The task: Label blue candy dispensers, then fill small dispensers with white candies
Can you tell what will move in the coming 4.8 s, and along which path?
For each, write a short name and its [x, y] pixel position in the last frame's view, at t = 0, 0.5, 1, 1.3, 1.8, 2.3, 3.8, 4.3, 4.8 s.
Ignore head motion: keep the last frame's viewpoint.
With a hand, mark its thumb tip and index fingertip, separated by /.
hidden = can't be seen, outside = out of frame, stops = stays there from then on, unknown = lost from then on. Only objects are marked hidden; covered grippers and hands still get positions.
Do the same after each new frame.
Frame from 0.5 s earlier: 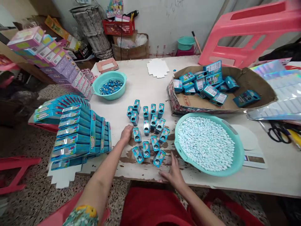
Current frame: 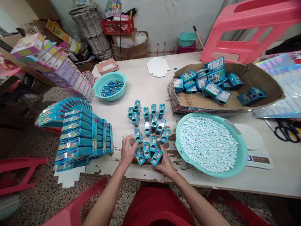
bunch of small blue candy dispensers: [147, 149] [137, 145] [123, 138] [127, 136] stops
bunch of small blue candy dispensers: [150, 119] [150, 119] [150, 119] [150, 119] [151, 119] [144, 119] [133, 111] stops
small blue candy dispenser: [178, 85] [178, 85] [178, 85] [178, 85] [178, 85] [178, 85] [178, 85] [181, 79] [218, 111]
left hand: [137, 147]/[134, 138] [140, 160]/[127, 142] [128, 151]/[115, 138] [134, 155]/[125, 142] [164, 108]/[162, 104] [157, 106]/[155, 103] [159, 94]/[157, 88] [185, 86]/[187, 77] [223, 105]/[216, 101]
right hand: [153, 165]/[161, 144] [139, 159]/[145, 135] [129, 151]/[133, 128] [152, 155]/[158, 146] [155, 134]/[166, 122] [148, 131]/[158, 117] [152, 142]/[157, 125] [216, 152]/[220, 140] [263, 140]/[262, 132]

